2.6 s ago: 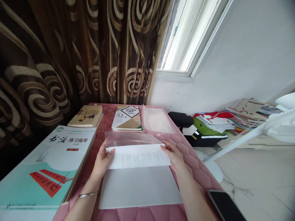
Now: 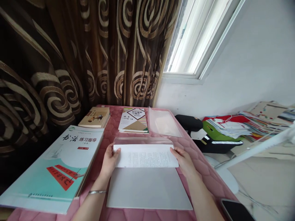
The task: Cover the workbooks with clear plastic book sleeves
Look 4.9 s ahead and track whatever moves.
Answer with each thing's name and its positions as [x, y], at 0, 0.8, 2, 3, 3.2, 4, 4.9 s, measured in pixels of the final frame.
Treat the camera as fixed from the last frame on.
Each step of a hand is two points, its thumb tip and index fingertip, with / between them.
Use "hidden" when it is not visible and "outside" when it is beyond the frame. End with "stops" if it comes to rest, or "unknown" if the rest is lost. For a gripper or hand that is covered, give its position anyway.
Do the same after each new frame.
clear plastic book sleeve: [143, 141] [142, 138] [142, 137] [142, 135] [142, 135] [142, 134] [142, 132]

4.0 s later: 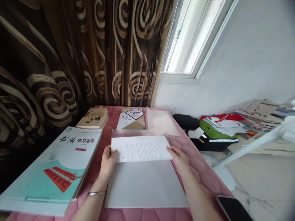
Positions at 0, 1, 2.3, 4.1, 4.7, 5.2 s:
clear plastic book sleeve: [139, 134] [139, 132] [140, 132] [140, 138] stops

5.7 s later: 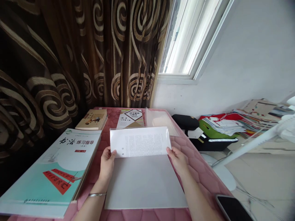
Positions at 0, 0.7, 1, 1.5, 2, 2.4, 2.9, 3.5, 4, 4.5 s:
white workbook with a gold circle on its cover: [142, 165] [142, 164] [143, 164] [142, 164] [142, 164] [143, 166] [143, 163] [141, 178] [139, 177] [139, 175]
clear plastic book sleeve: [140, 140] [140, 139] [140, 138] [139, 138] [140, 139] [142, 140] [140, 136] [137, 154] [137, 152] [138, 151]
left hand: [117, 150]/[115, 149] [117, 150]/[115, 148] [117, 150]/[115, 148] [116, 149]/[115, 148] [116, 149]/[115, 148] [139, 181]/[142, 167] [141, 209]/[144, 198] [143, 211]/[145, 188] [146, 188]/[141, 167] [123, 172]/[114, 161]
right hand: [167, 148]/[166, 153] [166, 148]/[164, 151] [166, 148]/[166, 152] [166, 147]/[166, 151] [167, 146]/[164, 145] [166, 146]/[165, 145] [165, 140]/[164, 142] [161, 151]/[160, 148] [157, 151]/[157, 145] [144, 165]/[143, 155]

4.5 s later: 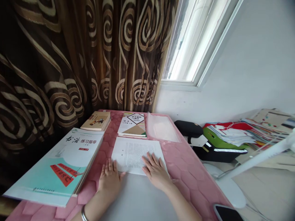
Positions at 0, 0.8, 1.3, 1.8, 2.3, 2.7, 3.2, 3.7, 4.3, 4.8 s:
left hand: [122, 172]/[115, 161] [138, 149]/[135, 140] [132, 146]/[127, 138] [139, 149]/[138, 140] [141, 150]/[139, 141] [134, 147]/[129, 139] [118, 161]/[118, 153] stops
right hand: [142, 167]/[142, 157] [135, 151]/[137, 146] [146, 147]/[151, 141] [149, 147]/[154, 142] [135, 145]/[138, 139] [146, 147]/[151, 142] [147, 147]/[152, 142] [114, 146]/[121, 145] [114, 148]/[119, 148] [115, 142]/[120, 137]

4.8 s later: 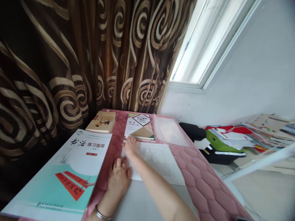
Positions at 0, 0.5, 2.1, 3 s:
left hand: [127, 167]/[125, 159] [127, 166]/[126, 157] [179, 175]/[176, 163] [143, 151]/[139, 142]
right hand: [123, 145]/[127, 140] [165, 167]/[164, 158] [172, 161]/[175, 159] [170, 145]/[174, 149]

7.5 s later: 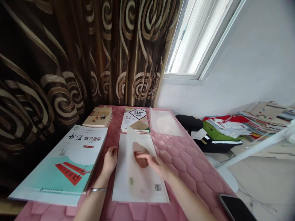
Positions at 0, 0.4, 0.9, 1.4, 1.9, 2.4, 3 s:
left hand: [116, 149]/[117, 149] [118, 150]/[116, 148] [115, 152]/[117, 147] [115, 154]/[116, 148] [114, 155]/[115, 147] [116, 154]/[118, 145] [116, 153]/[116, 144]
right hand: [140, 163]/[134, 161] [143, 154]/[144, 146] [124, 151]/[130, 142] [118, 145]/[118, 139] [141, 157]/[141, 148] [132, 141]/[138, 134] [121, 151]/[121, 142]

